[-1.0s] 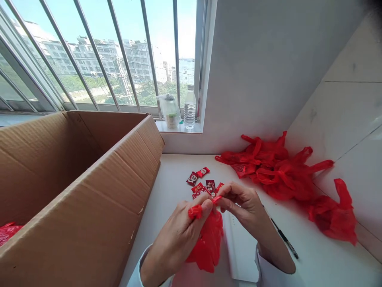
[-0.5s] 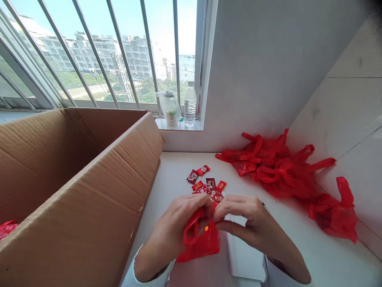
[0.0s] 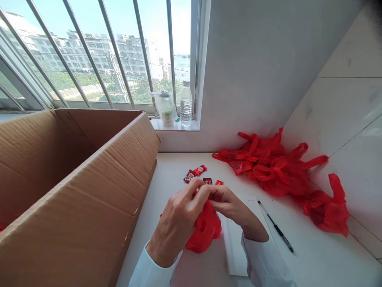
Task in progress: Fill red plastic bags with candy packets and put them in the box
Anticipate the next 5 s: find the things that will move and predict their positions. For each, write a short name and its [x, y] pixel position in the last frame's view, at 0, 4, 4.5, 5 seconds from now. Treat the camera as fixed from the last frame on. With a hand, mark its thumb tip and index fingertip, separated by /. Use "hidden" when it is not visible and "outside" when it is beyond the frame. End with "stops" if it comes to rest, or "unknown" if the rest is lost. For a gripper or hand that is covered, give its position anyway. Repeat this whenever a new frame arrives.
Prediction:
red plastic bag: [203, 226] hidden [59, 181] [59, 181]
red plastic bag: [327, 210] [326, 204] [258, 218] [198, 232]
right hand: [203, 202]/[194, 204] [329, 203]/[342, 203] [265, 207]/[265, 204] [217, 218]/[216, 201]

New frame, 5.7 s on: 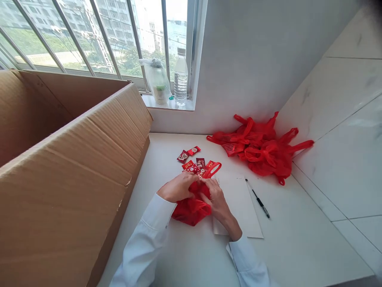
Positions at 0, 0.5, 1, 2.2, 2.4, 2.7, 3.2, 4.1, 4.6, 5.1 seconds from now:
red plastic bag: [192, 206] [193, 206] [194, 208] [187, 211] [185, 211] [183, 216] [181, 228] [172, 218] [185, 222] [183, 222]
left hand: [193, 193]/[198, 189] [188, 193]/[189, 193] [188, 193]/[194, 188] [183, 198]/[184, 192] [174, 192]/[175, 193] [162, 208]/[162, 205] [166, 219]/[166, 221] [201, 242]/[203, 239] [165, 237]/[161, 251] [168, 251]/[160, 208]
right hand: [201, 193]/[196, 181] [215, 191]/[211, 192] [204, 193]/[205, 192] [198, 199]/[201, 199] [208, 192]/[209, 198] [214, 192]/[215, 190] [208, 219]/[198, 223] [197, 210]/[194, 220] [203, 226]/[199, 195] [204, 232]/[198, 193]

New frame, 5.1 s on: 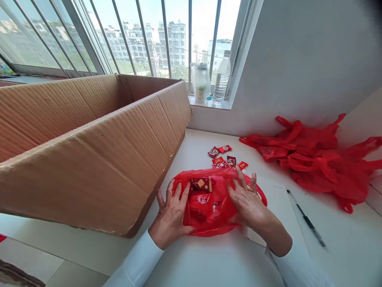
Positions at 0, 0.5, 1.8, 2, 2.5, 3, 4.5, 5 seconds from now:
red snack packet with gold characters: hidden hidden [206, 188] [210, 185] [212, 189] [220, 187] [215, 199] [215, 199]
small bright red candy packet: [218, 161] [218, 161] [218, 161] [218, 161] [218, 161] [218, 161] [220, 150] [210, 191]
left hand: [191, 227]/[189, 185] [193, 208]/[199, 190] [215, 195]/[210, 188] [215, 199]/[213, 195] [211, 198]/[211, 201] [196, 183]/[201, 185] [193, 186]/[190, 191] [188, 181]/[189, 188]
right hand: [229, 223]/[226, 184] [234, 205]/[220, 186] [216, 185]/[218, 188] [220, 183]/[223, 186] [213, 201]/[215, 197] [228, 193]/[230, 195] [221, 157]/[222, 160] [219, 178]/[214, 176]

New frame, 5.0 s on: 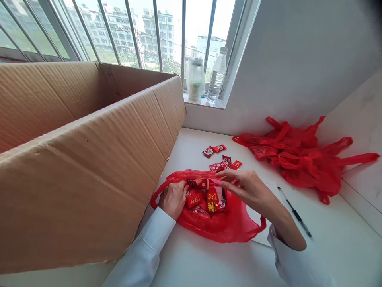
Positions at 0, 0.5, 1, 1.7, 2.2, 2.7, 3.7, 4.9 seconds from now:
red plastic bag: [209, 210] [208, 206] [210, 207] [207, 200] [211, 205] [211, 205] [210, 203] [209, 201]
dark red and cream biscuit packet: [200, 184] [201, 183] [202, 181] [198, 180] [204, 190] [210, 187] [219, 183] [202, 179]
left hand: [185, 185]/[186, 191] [205, 195]/[212, 186] [196, 186]/[197, 178] [188, 173]/[190, 179] [198, 179]/[202, 177] [206, 187]/[202, 183] [199, 184]/[199, 186] [203, 204]/[206, 201]
right hand: [221, 181]/[215, 179] [226, 186]/[220, 189] [220, 193]/[221, 192] [237, 191]/[233, 194] [210, 185]/[212, 187] [212, 185]/[214, 189] [217, 181]/[227, 188] [233, 225]/[226, 229]

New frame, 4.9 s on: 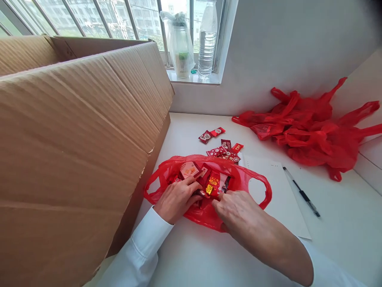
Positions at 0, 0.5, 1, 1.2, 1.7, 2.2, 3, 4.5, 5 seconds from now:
red plastic bag: [206, 191] [208, 195] [204, 190] [205, 190] [204, 191] [200, 190] [209, 187] [243, 194] [238, 190]
small dark red candy packet with white label: hidden hidden [192, 205] [191, 203] [202, 180] [202, 182] [201, 185] hidden hidden
left hand: [199, 196]/[202, 192] [199, 194]/[199, 189] [186, 207]/[192, 201] [183, 205]/[189, 203] [199, 185]/[202, 173] [202, 197]/[208, 198] [165, 192]/[169, 176] [160, 191]/[122, 179] unknown
right hand: [231, 216]/[224, 221] [232, 217]/[231, 231] [228, 190]/[223, 191] [226, 189]/[220, 188] [232, 192]/[227, 196] [230, 191]/[227, 197] [264, 165]/[247, 152] [346, 123]/[340, 100] [351, 99]/[364, 75]

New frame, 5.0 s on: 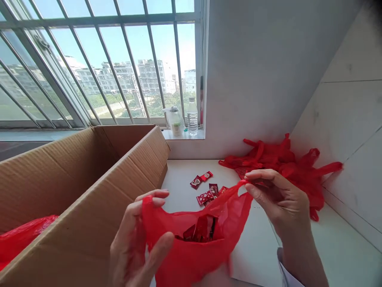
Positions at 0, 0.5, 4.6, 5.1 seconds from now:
right hand: [246, 187]/[245, 179] [197, 218]/[182, 207] [283, 186]/[293, 175] [312, 177]/[307, 180]

